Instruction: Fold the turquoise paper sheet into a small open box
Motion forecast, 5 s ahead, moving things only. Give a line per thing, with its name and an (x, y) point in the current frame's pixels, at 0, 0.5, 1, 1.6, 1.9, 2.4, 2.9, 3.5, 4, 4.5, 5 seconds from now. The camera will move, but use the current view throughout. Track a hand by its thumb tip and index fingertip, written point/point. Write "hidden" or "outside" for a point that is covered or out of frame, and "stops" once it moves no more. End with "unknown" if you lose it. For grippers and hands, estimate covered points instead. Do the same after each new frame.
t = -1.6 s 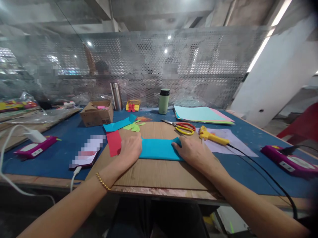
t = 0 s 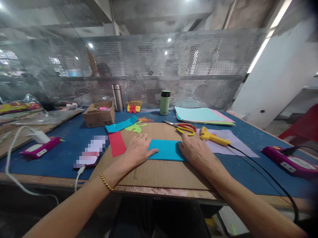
left hand: (157, 149)/(149, 143) (157, 150)/(148, 143) (157, 150)/(149, 142) (167, 166)/(167, 164) (154, 167)/(155, 164) (137, 161)/(137, 162) (165, 161)/(161, 146) (165, 162)/(161, 146) (159, 173)/(158, 159) (143, 170)/(138, 162) (150, 170)/(151, 159)
right hand: (183, 143)/(185, 142) (155, 171)/(158, 167) (189, 171)/(191, 176) (174, 166)/(177, 174) (174, 163)/(169, 164) (175, 164)/(170, 166) (171, 157)/(171, 159) (170, 161)/(170, 150) (165, 171)/(161, 166) (188, 169)/(191, 175) (177, 169)/(179, 174)

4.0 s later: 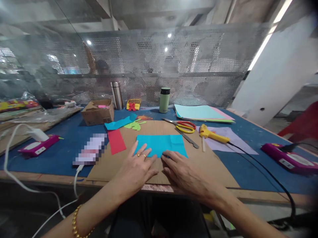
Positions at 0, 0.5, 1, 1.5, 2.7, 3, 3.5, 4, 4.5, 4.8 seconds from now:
left hand: (158, 170)/(158, 157) (142, 167)/(137, 159) (149, 167)/(150, 156) (138, 149)/(136, 145) (147, 143)/(147, 145) (159, 159)/(149, 161) unknown
right hand: (164, 168)/(160, 163) (188, 166)/(191, 172) (177, 166)/(178, 171) (187, 141)/(188, 144) (173, 151)/(170, 150) (167, 162)/(172, 166) (168, 162)/(173, 166) (167, 161)/(173, 166) (167, 162)/(172, 167) (171, 161)/(169, 162)

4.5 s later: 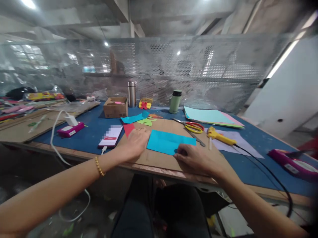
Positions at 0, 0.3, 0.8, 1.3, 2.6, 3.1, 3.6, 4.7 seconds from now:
left hand: (149, 142)/(150, 144) (169, 157)/(170, 157) (165, 158)/(171, 156) (168, 159)/(172, 158) (170, 160)/(172, 157) (171, 158)/(168, 159) (170, 152)/(164, 154) (153, 138)/(150, 127)
right hand: (177, 153)/(181, 159) (181, 153)/(178, 155) (183, 160)/(174, 158) (192, 162)/(182, 159) (197, 161)/(207, 168) (185, 154)/(188, 156) (183, 154)/(186, 155) (190, 139)/(192, 142)

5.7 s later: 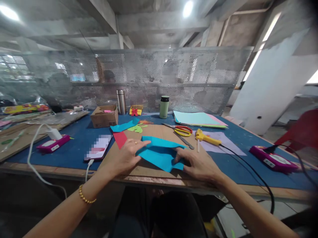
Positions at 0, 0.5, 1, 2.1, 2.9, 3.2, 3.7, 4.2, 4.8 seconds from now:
turquoise paper sheet: (161, 153) (162, 151) (162, 147) stops
left hand: (137, 154)/(151, 142) (141, 156)/(152, 152) (148, 147)/(151, 151) (142, 148)/(147, 143) (142, 145)/(144, 138) (143, 146)/(143, 138) (142, 144)/(143, 139) (141, 144)/(142, 142) (142, 144)/(142, 142)
right hand: (180, 165)/(176, 164) (182, 169)/(175, 165) (180, 157)/(178, 163) (176, 152)/(176, 148) stops

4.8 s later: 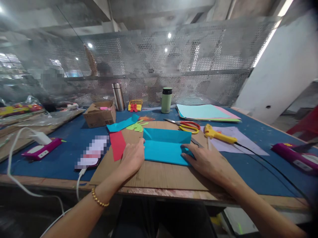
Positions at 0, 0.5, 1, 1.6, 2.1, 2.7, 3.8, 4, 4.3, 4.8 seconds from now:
left hand: (142, 146)/(143, 143) (143, 145)/(145, 141) (155, 153)/(170, 153) (153, 154)/(167, 153) (153, 155)/(169, 154) (168, 171)/(174, 161) (141, 157)/(144, 155) (166, 158)/(157, 163) (169, 164)/(154, 166) (154, 163)/(143, 163)
right hand: (183, 152)/(182, 148) (184, 153)/(182, 149) (188, 155)/(187, 148) (171, 188)/(169, 163) (192, 172)/(186, 162) (179, 185)/(174, 164) stops

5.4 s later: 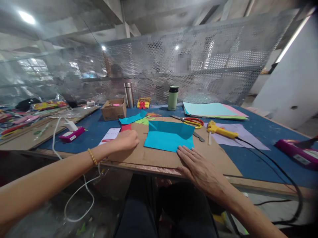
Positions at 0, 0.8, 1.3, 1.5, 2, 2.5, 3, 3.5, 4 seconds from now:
left hand: (139, 142)/(135, 146) (171, 154)/(171, 157) (171, 153)/(175, 156) (172, 155)/(179, 155) (172, 157)/(176, 153) (141, 151)/(147, 149) (180, 162)/(180, 147) (172, 165)/(174, 149) (163, 168)/(165, 149)
right hand: (179, 167)/(176, 152) (179, 159)/(177, 157) (190, 160)/(188, 161) (203, 164)/(204, 168) (177, 164)/(174, 151) (178, 164)/(174, 151) (177, 164)/(173, 150) (191, 157)/(189, 154) (184, 166)/(180, 150)

